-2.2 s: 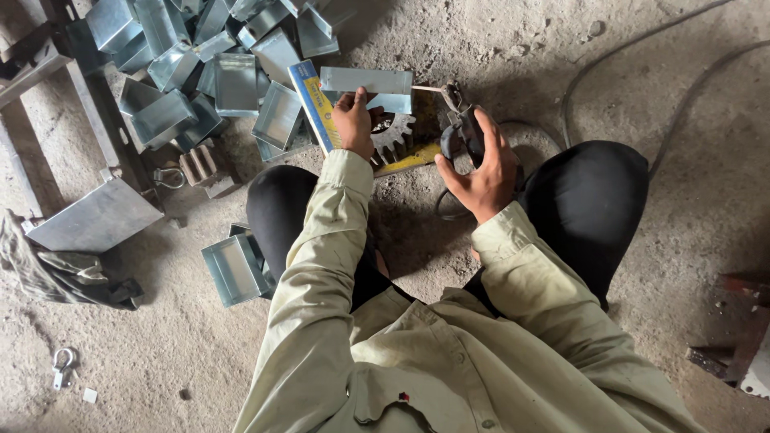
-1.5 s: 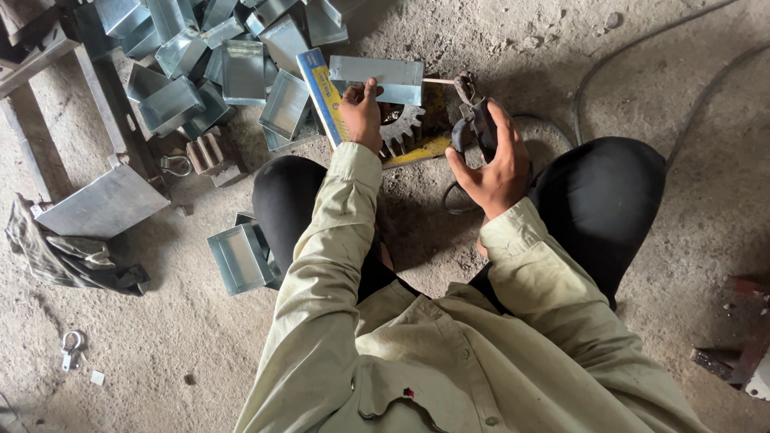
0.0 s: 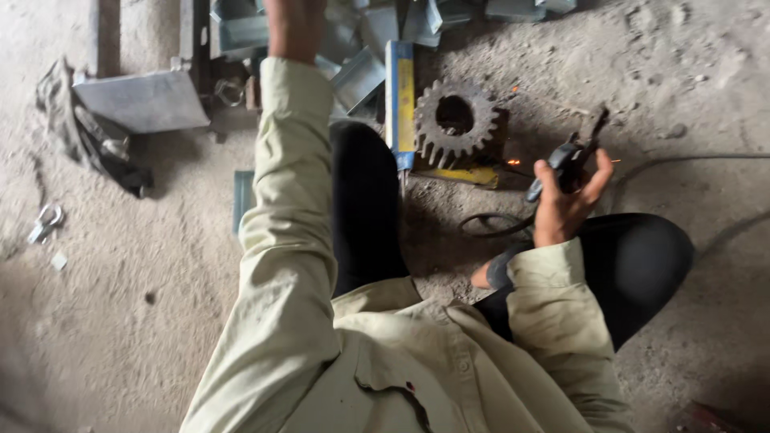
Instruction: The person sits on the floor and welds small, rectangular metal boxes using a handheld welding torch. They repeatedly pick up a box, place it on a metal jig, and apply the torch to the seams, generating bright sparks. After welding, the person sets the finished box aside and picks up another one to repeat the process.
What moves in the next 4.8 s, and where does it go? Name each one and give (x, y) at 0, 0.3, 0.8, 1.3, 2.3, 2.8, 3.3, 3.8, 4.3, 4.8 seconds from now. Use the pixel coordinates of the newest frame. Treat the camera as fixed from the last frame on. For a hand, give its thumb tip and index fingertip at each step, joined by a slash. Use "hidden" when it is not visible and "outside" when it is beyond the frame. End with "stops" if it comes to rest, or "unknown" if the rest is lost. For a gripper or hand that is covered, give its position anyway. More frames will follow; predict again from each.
welding electrode holder: (565, 162) (558, 159) (557, 162) (561, 161) (542, 146) (546, 144) (545, 145) (546, 145) (553, 145) (564, 147)
rectangular metal box: (244, 201) (252, 199) (258, 196) (302, 23) (472, 97) stops
left hand: outside (264, 173)/(250, 167) (283, 208)/(285, 193) (297, 71)/(275, 24) (448, 68)/(441, 35) (425, 41)/(416, 20) (428, 38)/(419, 25) (427, 45)/(420, 30) (419, 42)/(405, 14) (471, 104)/(463, 63)
right hand: (542, 164)/(595, 147) (536, 164)/(582, 146) (534, 166)/(576, 149) (535, 165)/(578, 150) (505, 163)/(564, 133) (506, 163)/(566, 134) (506, 163)/(565, 135) (508, 165)/(567, 134) (512, 160)/(576, 135) (518, 160)/(586, 139)

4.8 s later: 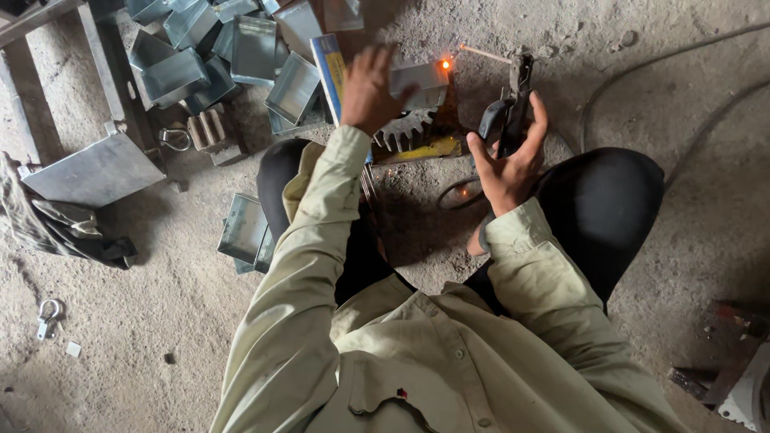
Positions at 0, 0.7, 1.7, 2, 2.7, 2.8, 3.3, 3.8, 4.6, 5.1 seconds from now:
welding electrode holder: (513, 111) (497, 119) (493, 120) (492, 121) (492, 126) (496, 123) (504, 120) (507, 119) (485, 123) (481, 124)
rectangular metal box: (407, 87) (381, 71) (395, 71) (395, 71) (395, 71) (395, 73) (393, 79) (391, 68) (398, 87) (398, 87)
left hand: (411, 87)/(388, 48) (376, 67)/(373, 60) (321, 43)/(324, 60) (316, 43)/(320, 61) (323, 38)/(301, 33) (330, 50)/(318, 50) (385, 70)/(387, 73) (391, 107)/(403, 99) (384, 49)/(383, 26) (278, 39)/(277, 25)
right hand: (471, 137)/(533, 97) (461, 143)/(518, 98) (461, 150)/(507, 100) (461, 152)/(506, 101) (462, 153)/(509, 104) (464, 150)/(512, 104) (467, 150)/(522, 104) (470, 149)/(526, 101) (453, 148)/(502, 99) (450, 148)/(497, 98)

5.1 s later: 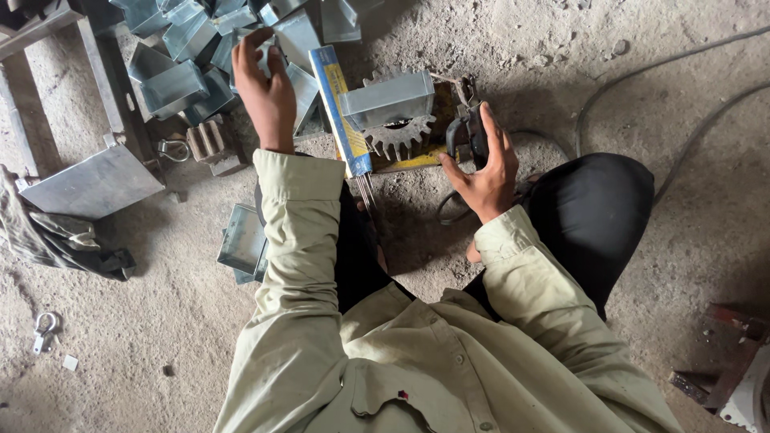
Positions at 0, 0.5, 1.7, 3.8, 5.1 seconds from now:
welding electrode holder: (473, 130) (472, 125) (495, 121) (499, 132) (495, 126)
rectangular metal box: (386, 100) (386, 100) (385, 71) hidden hidden
rectangular metal box: (243, 238) (243, 238) (243, 238) (243, 238) (239, 198)
left hand: (271, 50)/(270, 37) (291, 65)/(284, 33) (379, 70)/(377, 66) unknown
right hand: (442, 154)/(487, 104) (442, 155)/(489, 104) (459, 148)/(513, 101) (467, 156)/(518, 111) (465, 145)/(512, 101)

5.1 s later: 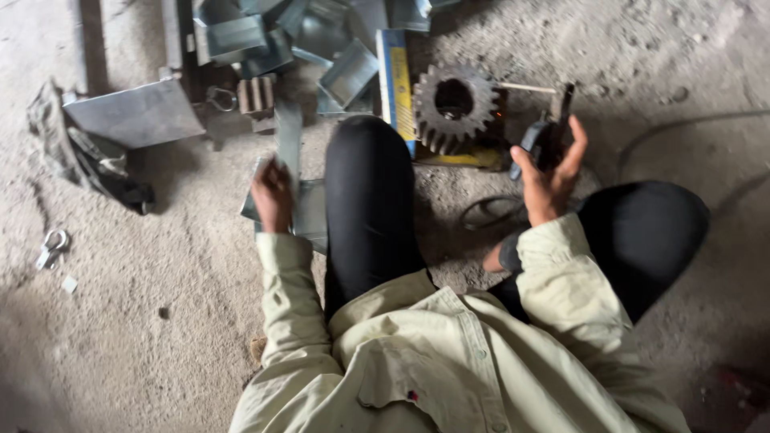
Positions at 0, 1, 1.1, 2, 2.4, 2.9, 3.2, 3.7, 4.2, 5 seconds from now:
welding electrode holder: (549, 138) (543, 125) (542, 125) (547, 124) (559, 119) (560, 121) (554, 123) stops
rectangular metal box: (286, 150) (473, 84) (470, 84) (470, 84) (470, 84) (478, 48) (463, 68) (460, 72) stops
left hand: (279, 166)/(279, 157) (453, 85)/(449, 33) (438, 69)/(430, 36) (431, 46)/outside (414, 19)/outside (461, 78)/(450, 58) (458, 67)/(458, 71) (453, 77)/(454, 82) (456, 80)/(451, 91) (452, 80)/(450, 88)

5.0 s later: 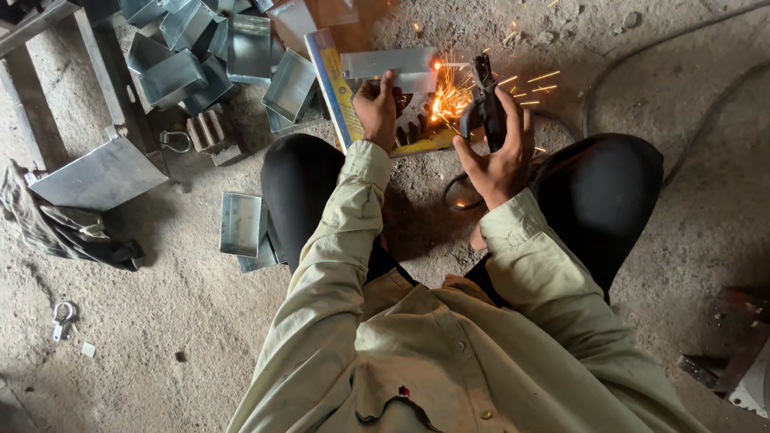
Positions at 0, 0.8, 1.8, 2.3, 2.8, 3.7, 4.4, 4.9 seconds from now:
welding electrode holder: (487, 107) (505, 102) (500, 105) (488, 107) (486, 110) (504, 107) (496, 107) (486, 110)
rectangular metal box: (390, 70) (390, 71) (405, 82) (406, 90) (406, 90) (404, 86) (397, 92) (397, 92)
left hand: (389, 73)/(390, 81) (389, 74)/(388, 77) (393, 69)/(401, 69) (377, 60)/(376, 44) (361, 60)/(361, 42) (389, 74)/(396, 70) (295, 51)/(276, 18) (315, 48)/(302, 28)
right hand: (459, 139)/(500, 89) (470, 130)/(523, 87) (467, 132)/(517, 87) (457, 136)/(501, 89) (456, 137)/(499, 89) (482, 123)/(511, 93) (466, 130)/(514, 82) (456, 136)/(501, 88)

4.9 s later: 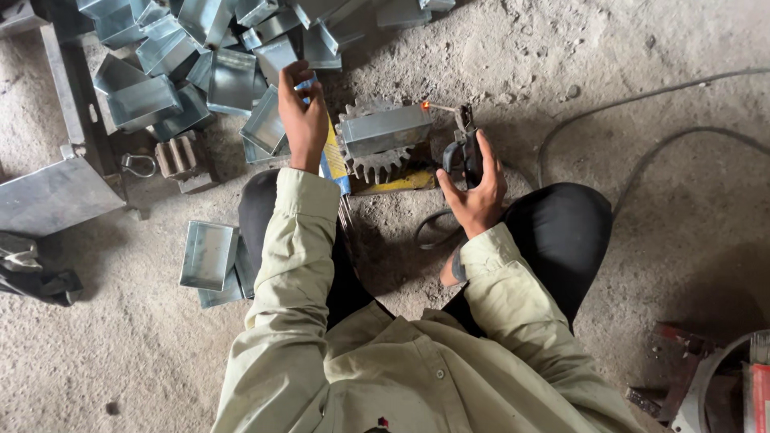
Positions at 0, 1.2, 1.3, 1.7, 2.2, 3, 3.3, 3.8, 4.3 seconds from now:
rectangular metal box: (386, 129) (386, 129) (386, 129) (386, 129) (395, 122) (379, 103) stops
left hand: (314, 84)/(304, 65) (324, 90)/(319, 69) (332, 93)/(323, 69) (320, 81)/(312, 68) (396, 143)/(379, 94) (386, 101)/(388, 112) (386, 102)/(382, 113) (364, 98)/(368, 111) (343, 104)/(352, 109)

